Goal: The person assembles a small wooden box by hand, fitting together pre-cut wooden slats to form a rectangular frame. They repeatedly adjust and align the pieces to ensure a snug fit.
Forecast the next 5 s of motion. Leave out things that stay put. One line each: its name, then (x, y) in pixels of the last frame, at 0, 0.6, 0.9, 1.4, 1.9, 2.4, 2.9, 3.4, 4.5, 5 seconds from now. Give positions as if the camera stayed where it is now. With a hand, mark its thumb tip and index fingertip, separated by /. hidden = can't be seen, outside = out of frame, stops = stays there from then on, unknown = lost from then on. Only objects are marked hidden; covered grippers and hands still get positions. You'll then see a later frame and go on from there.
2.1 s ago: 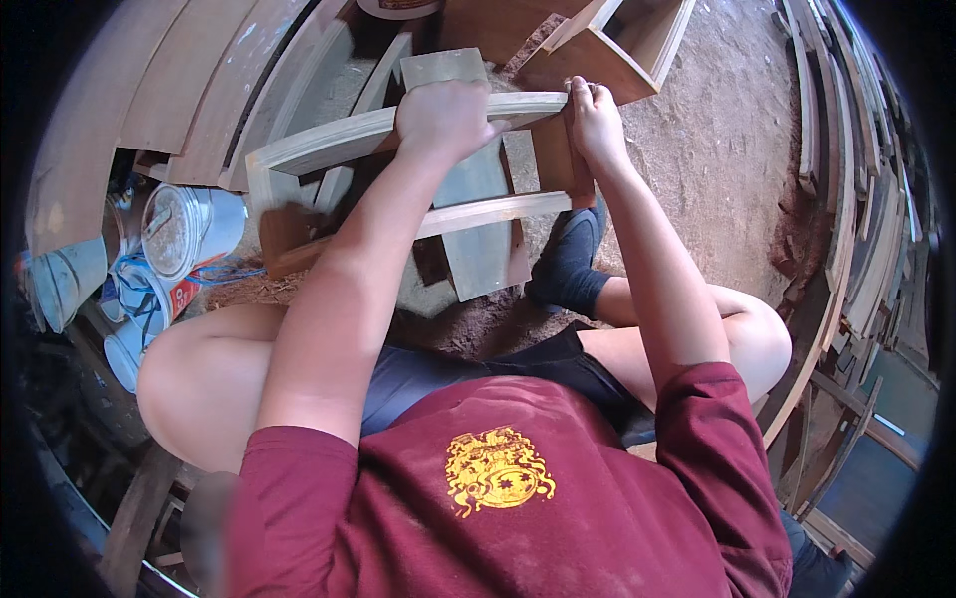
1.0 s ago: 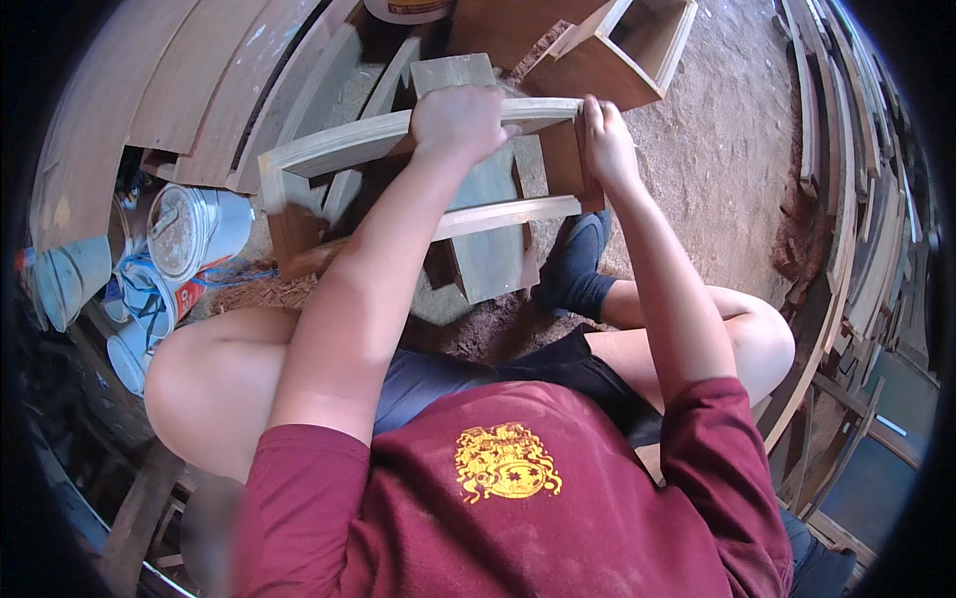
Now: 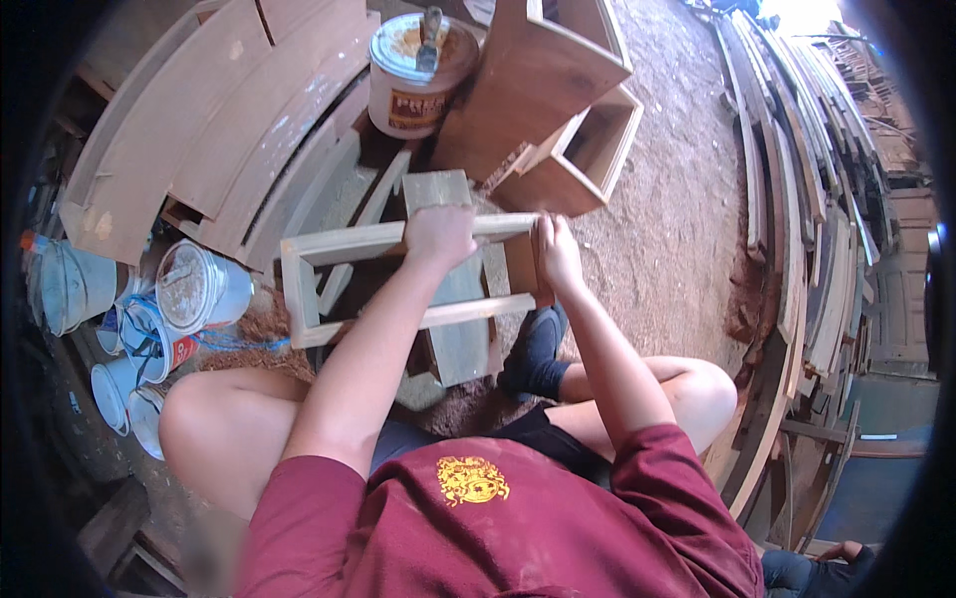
small rectangular wooden box frame: (411, 280) (415, 274) (419, 273) (417, 273) (417, 273) (416, 270) (419, 269) (417, 269) (424, 272) (429, 270)
small folded piece of sandpaper: (538, 233) (542, 243) (549, 238) (545, 257) (546, 261) (546, 244) (548, 236) (544, 237) (543, 201) (548, 202)
right hand: (545, 217)/(547, 217) (548, 226)/(547, 230) (549, 225)/(551, 225) (549, 234)/(548, 238) (551, 241)/(550, 246) (549, 228)/(549, 232) (552, 217)/(549, 223) (546, 218)/(545, 222) (544, 184)/(543, 199) (550, 187)/(549, 193)

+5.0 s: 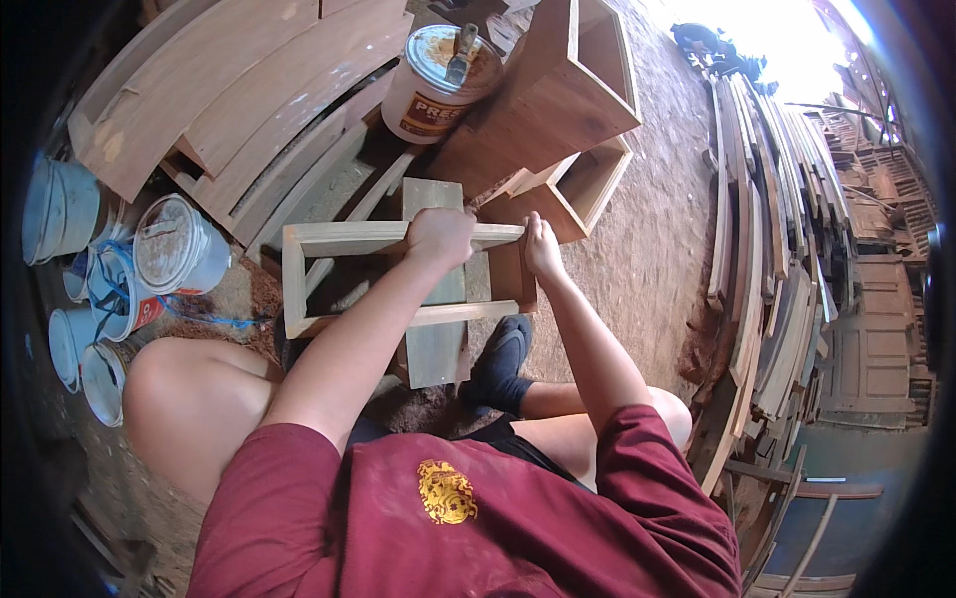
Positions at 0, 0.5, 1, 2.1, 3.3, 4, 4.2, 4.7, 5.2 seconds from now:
small folded piece of sandpaper: (527, 229) (524, 230) (546, 279) (546, 230) (531, 246) (519, 254) (525, 237) (514, 230) (522, 234)
right hand: (533, 214)/(529, 220) (529, 217)/(526, 220) (547, 261)/(546, 275) (532, 225)/(544, 235) (537, 229)/(528, 243) (522, 242)/(518, 248) (533, 224)/(530, 230) (523, 220)/(524, 233) (527, 224)/(532, 236)

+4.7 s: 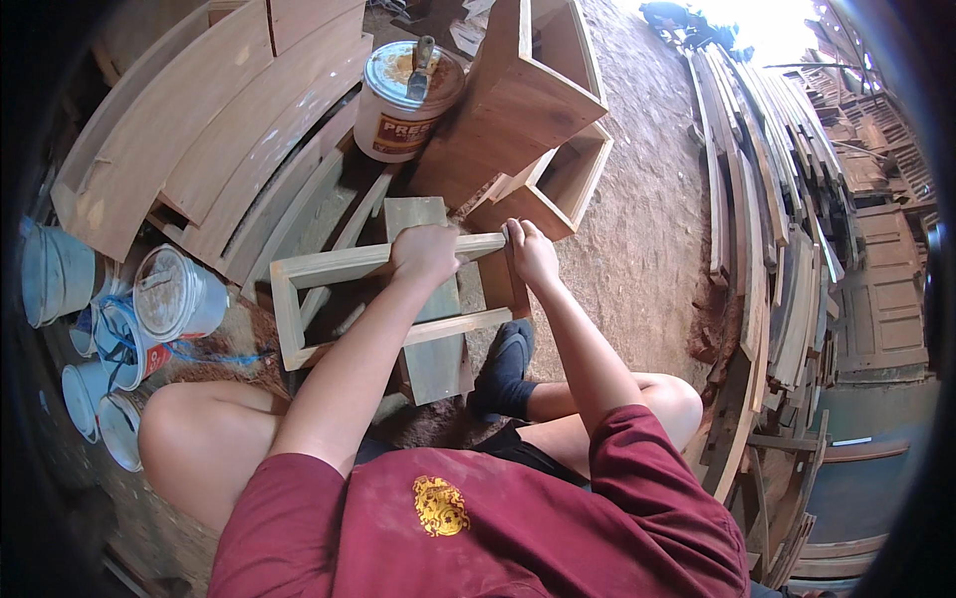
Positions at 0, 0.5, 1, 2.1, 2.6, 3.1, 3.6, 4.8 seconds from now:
small folded piece of sandpaper: (506, 235) (514, 237) (521, 260) (531, 297) (519, 303) (520, 296) (531, 313) (524, 302)
right hand: (513, 224)/(517, 236) (517, 227)/(525, 239) (519, 251)/(529, 264) (531, 291)/(541, 305) (519, 295)/(527, 306) (520, 288)/(526, 296) (524, 303)/(532, 311) (523, 293)/(529, 301)

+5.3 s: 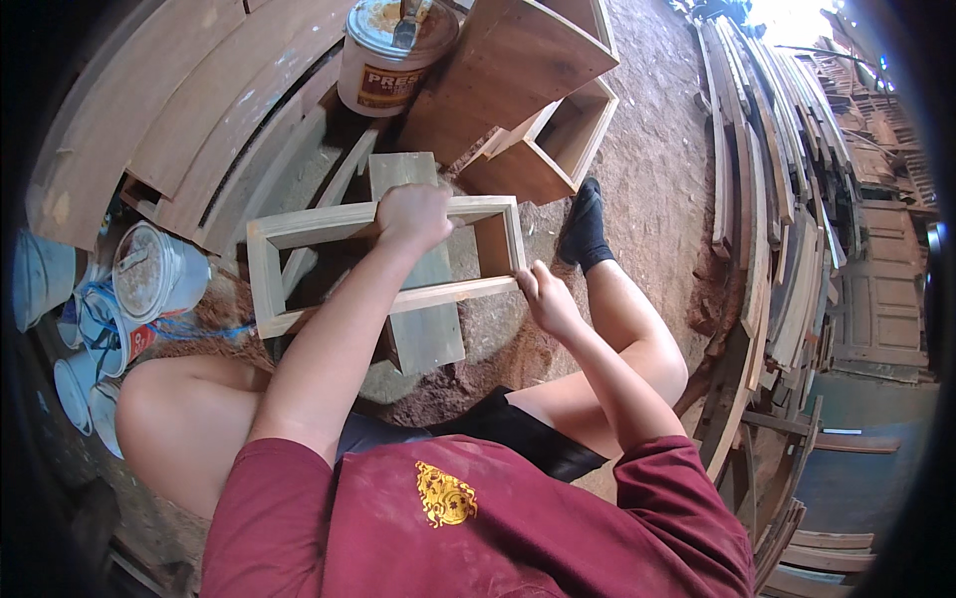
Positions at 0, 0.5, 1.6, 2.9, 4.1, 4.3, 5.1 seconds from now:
small folded piece of sandpaper: (526, 281) (540, 296) (527, 286) (518, 260) (519, 281) (541, 287) (513, 226)
right hand: (519, 270)/(529, 276) (518, 321)/(533, 273) (521, 273)/(533, 277) (516, 247)/(521, 246) (518, 275)/(528, 279) (534, 278)/(540, 288) (516, 210)/(519, 213)

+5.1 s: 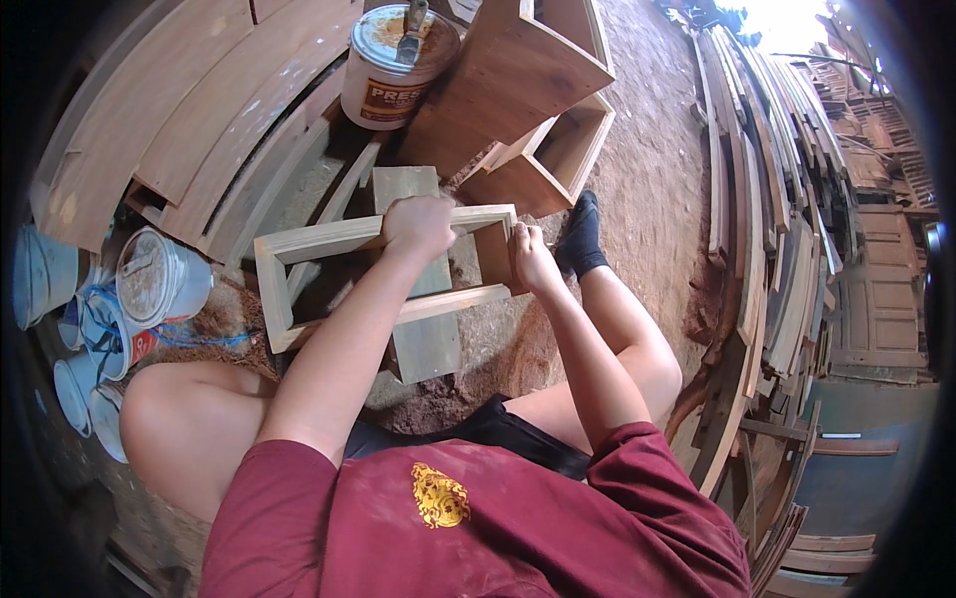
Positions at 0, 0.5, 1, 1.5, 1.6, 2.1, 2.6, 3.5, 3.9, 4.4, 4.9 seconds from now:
small rectangular wooden box frame: (390, 272) (393, 268) (393, 268) (396, 268) (397, 271) (398, 268) (398, 268) (388, 267) (396, 266) (381, 255) (395, 257)
small folded piece of sandpaper: (515, 239) (528, 281) (524, 277) (523, 275) (527, 285) (523, 270) (523, 254) (509, 201) (536, 318) (560, 286) (534, 278)
left hand: (451, 233)/(442, 219) (458, 235)/(444, 220) (459, 233)/(444, 218) (460, 234)/(448, 219) (459, 234)/(446, 219) (465, 234)/(448, 220) (463, 234)/(447, 219) (456, 233)/(442, 217) (455, 230)/(440, 216) (390, 207)/(387, 196) (367, 201)/(329, 185)
right hand: (519, 224)/(522, 227) (529, 261)/(529, 266) (528, 266)/(528, 274) (526, 270)/(526, 271) (525, 280)/(525, 276) (524, 266)/(522, 265) (519, 248)/(524, 249) (510, 209)/(513, 202) (529, 312)/(542, 312) (548, 290)/(561, 292) (519, 292)/(533, 293)

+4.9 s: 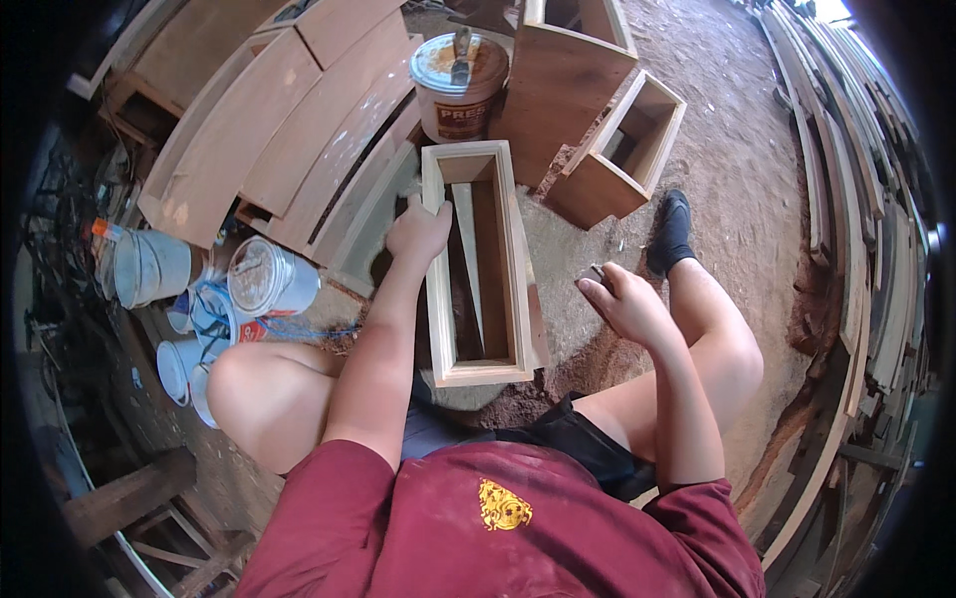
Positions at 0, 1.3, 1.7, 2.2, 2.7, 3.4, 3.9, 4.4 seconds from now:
small folded piece of sandpaper: (600, 274) (528, 218) (527, 178) (523, 165) (523, 174) (519, 162) (519, 172) (521, 183)
left hand: (446, 213)/(412, 203) (450, 186)/(426, 150) (450, 183)/(428, 149) (451, 185)/(428, 155) stops
right hand: (583, 287)/(603, 290) (524, 204)/(540, 209) (521, 167)/(533, 175) (520, 151)/(526, 165) (520, 158)/(530, 169) (518, 144)/(526, 154) (516, 151)/(519, 164) (515, 163)/(519, 172)

